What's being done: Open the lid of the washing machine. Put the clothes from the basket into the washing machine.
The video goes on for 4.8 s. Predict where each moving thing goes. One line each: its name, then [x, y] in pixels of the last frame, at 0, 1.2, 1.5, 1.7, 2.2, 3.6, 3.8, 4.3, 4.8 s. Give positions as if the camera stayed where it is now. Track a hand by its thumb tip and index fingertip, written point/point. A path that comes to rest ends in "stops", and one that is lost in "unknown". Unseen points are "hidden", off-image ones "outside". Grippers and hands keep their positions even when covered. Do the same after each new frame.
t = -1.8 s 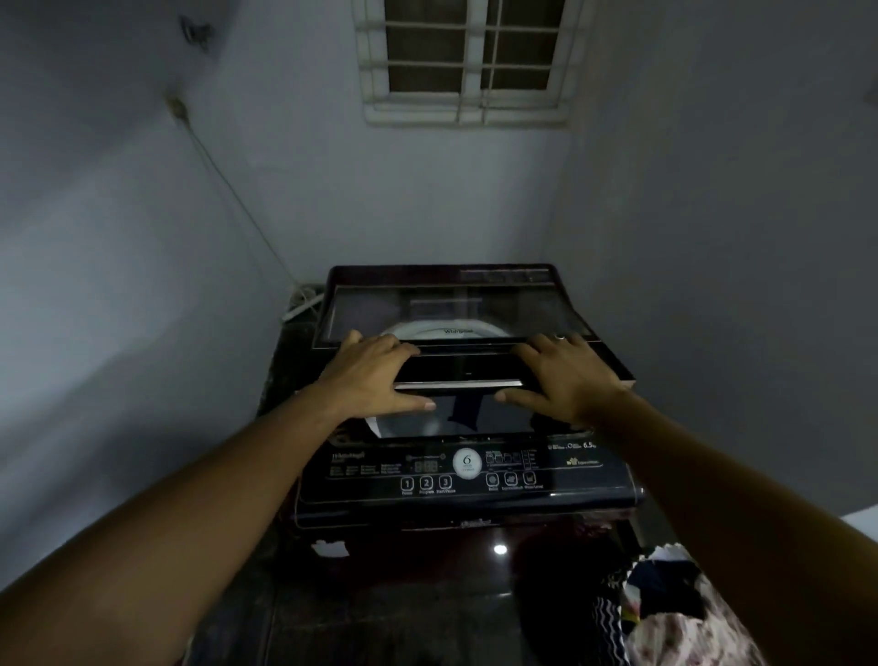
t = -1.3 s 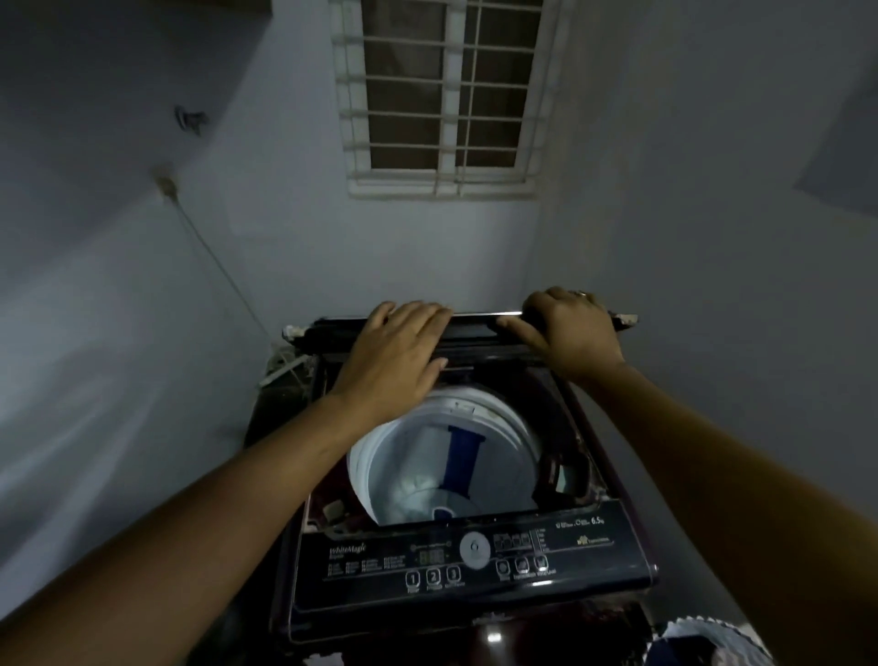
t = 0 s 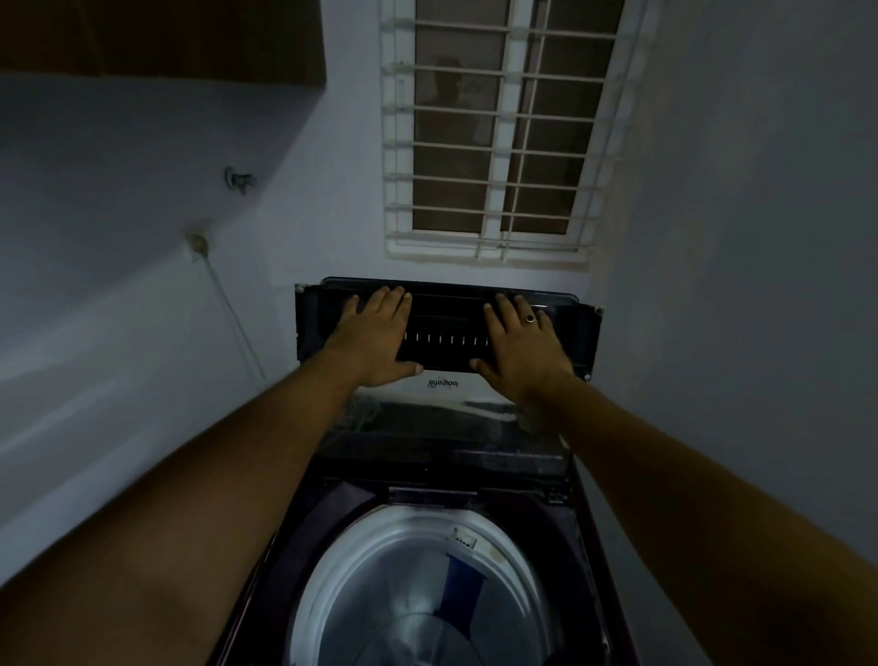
left hand: [423, 367]/[407, 291] [396, 515]/[392, 427] [392, 641]/[397, 531] outside/[410, 595] outside outside outside outside outside
right hand: [472, 357]/[491, 302] [502, 515]/[526, 454] [510, 660]/[544, 583] outside/[565, 665] outside outside outside outside outside

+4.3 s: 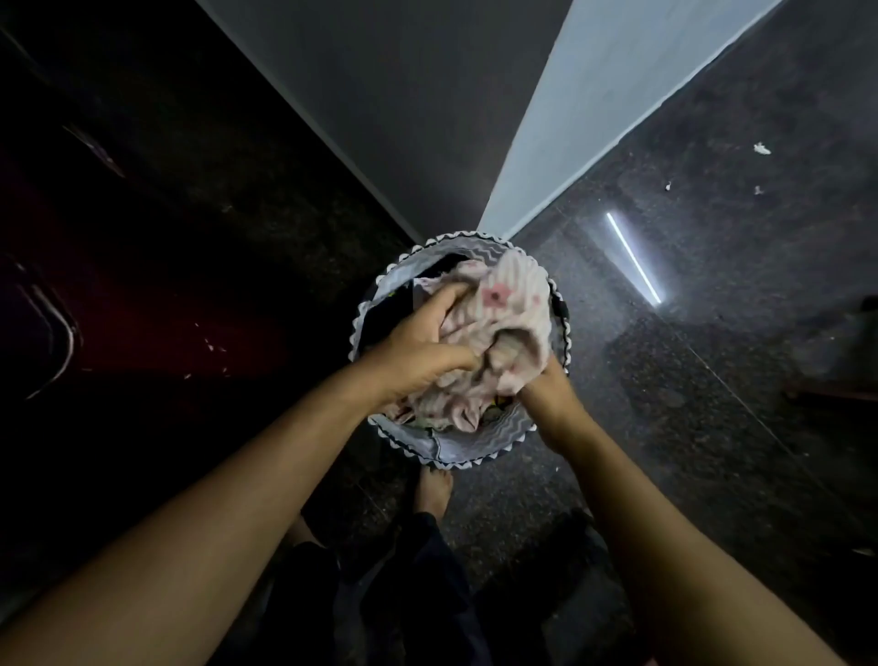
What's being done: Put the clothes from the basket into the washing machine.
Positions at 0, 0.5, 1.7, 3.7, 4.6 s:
pink striped garment: [483, 336] [463, 354] [495, 301] outside outside
left hand: [482, 362]/[494, 298] [459, 321]/[456, 304] [452, 318]/[437, 270] outside unknown
right hand: [485, 360]/[479, 344] [491, 352]/[536, 294] [575, 336]/[565, 294] outside unknown

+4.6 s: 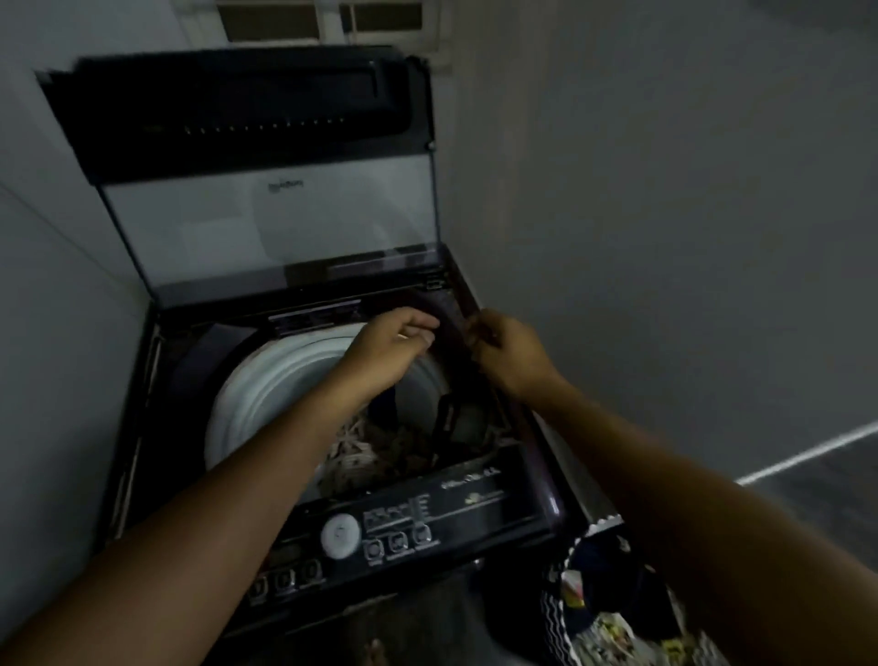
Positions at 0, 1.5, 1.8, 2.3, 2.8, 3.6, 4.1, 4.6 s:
navy blue garment: [617, 577] [654, 603] [694, 631] [634, 599] [688, 615] [681, 632] [734, 617] [717, 599]
left hand: [427, 338]/[441, 326] [641, 639]/[650, 614] [643, 614]/[619, 546] [616, 582]/[605, 581] [673, 638]/[681, 639] [669, 606]/[668, 607] [654, 644]/[661, 621] [631, 555]/[633, 562]
right hand: [477, 343]/[465, 337] [683, 604]/[684, 603] [734, 599]/[737, 602] [664, 637]/[670, 636] [713, 612]/[702, 588] [705, 618]/[700, 598] [801, 642]/[791, 614] [829, 610]/[784, 581]

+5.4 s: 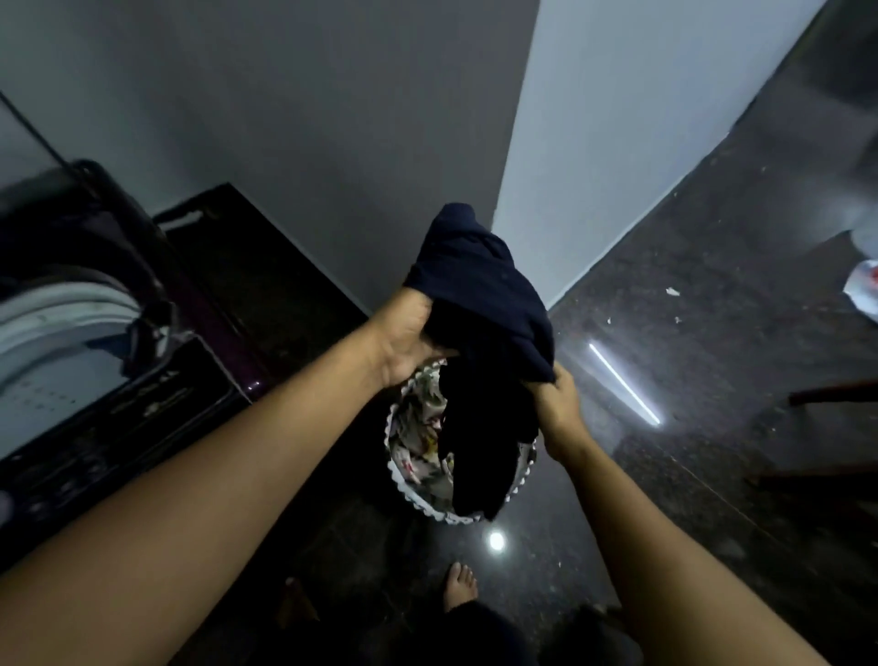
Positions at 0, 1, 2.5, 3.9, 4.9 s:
navy blue garment: [483, 316] outside [79, 462] hidden hidden
colorful patterned sheet: [421, 433] [421, 433] [421, 433] [421, 433] [486, 418]
right hand: [516, 376]/[512, 365] outside [111, 403]/[136, 395] [486, 410]/[482, 407] [518, 384]/[491, 372]

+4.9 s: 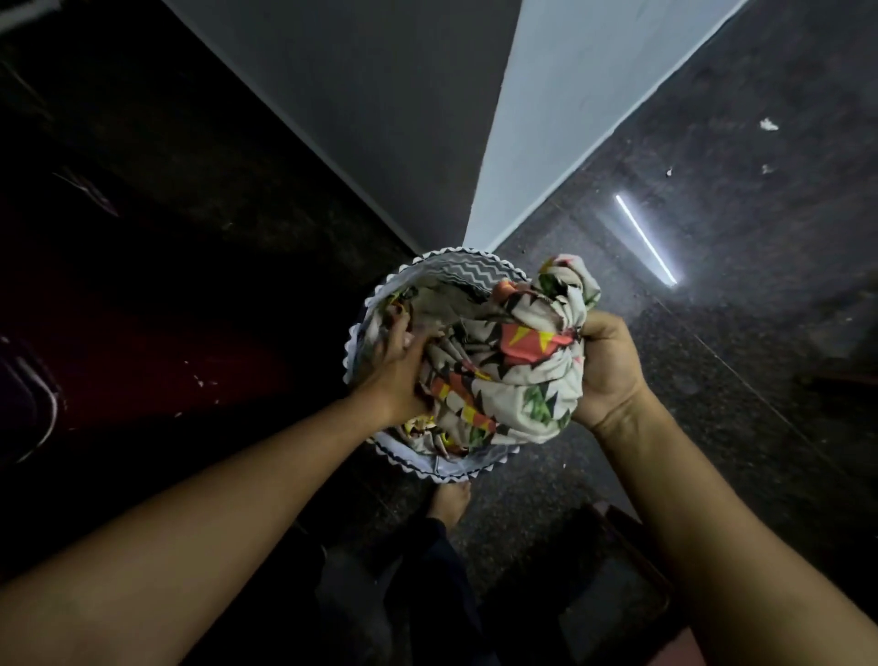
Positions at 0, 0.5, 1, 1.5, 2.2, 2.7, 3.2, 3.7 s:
colorful patterned sheet: [494, 371] [471, 378] hidden hidden hidden hidden hidden hidden
left hand: [438, 402]/[434, 330] [470, 304]/[492, 295] [359, 430]/[316, 202] unknown
right hand: [557, 328]/[509, 305] [466, 433]/[477, 333] unknown

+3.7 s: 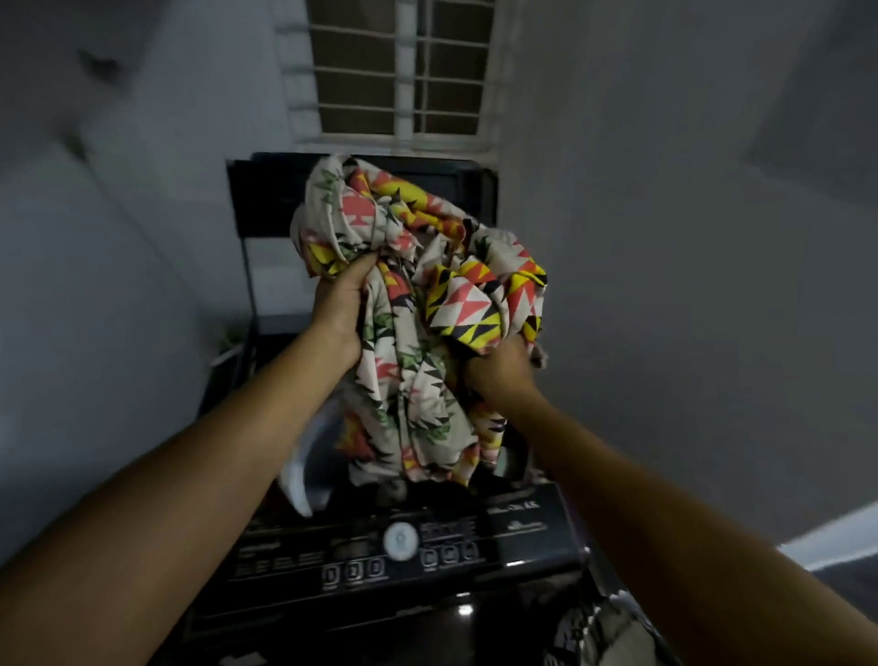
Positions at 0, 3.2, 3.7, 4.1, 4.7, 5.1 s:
colorful patterned sheet: [418, 309] [388, 483] [388, 483] hidden hidden hidden
khaki garment: [620, 639] [620, 639] [620, 639] [620, 639] [631, 659] [634, 658]
left hand: [380, 257]/[384, 260] [386, 422]/[383, 427] [546, 384]/[545, 376] [694, 520]/[688, 505] outside/[630, 653] outside
right hand: [474, 359]/[469, 324] [409, 431]/[409, 426] [564, 408]/[556, 393] [690, 551]/[676, 526] outside [674, 660]/outside

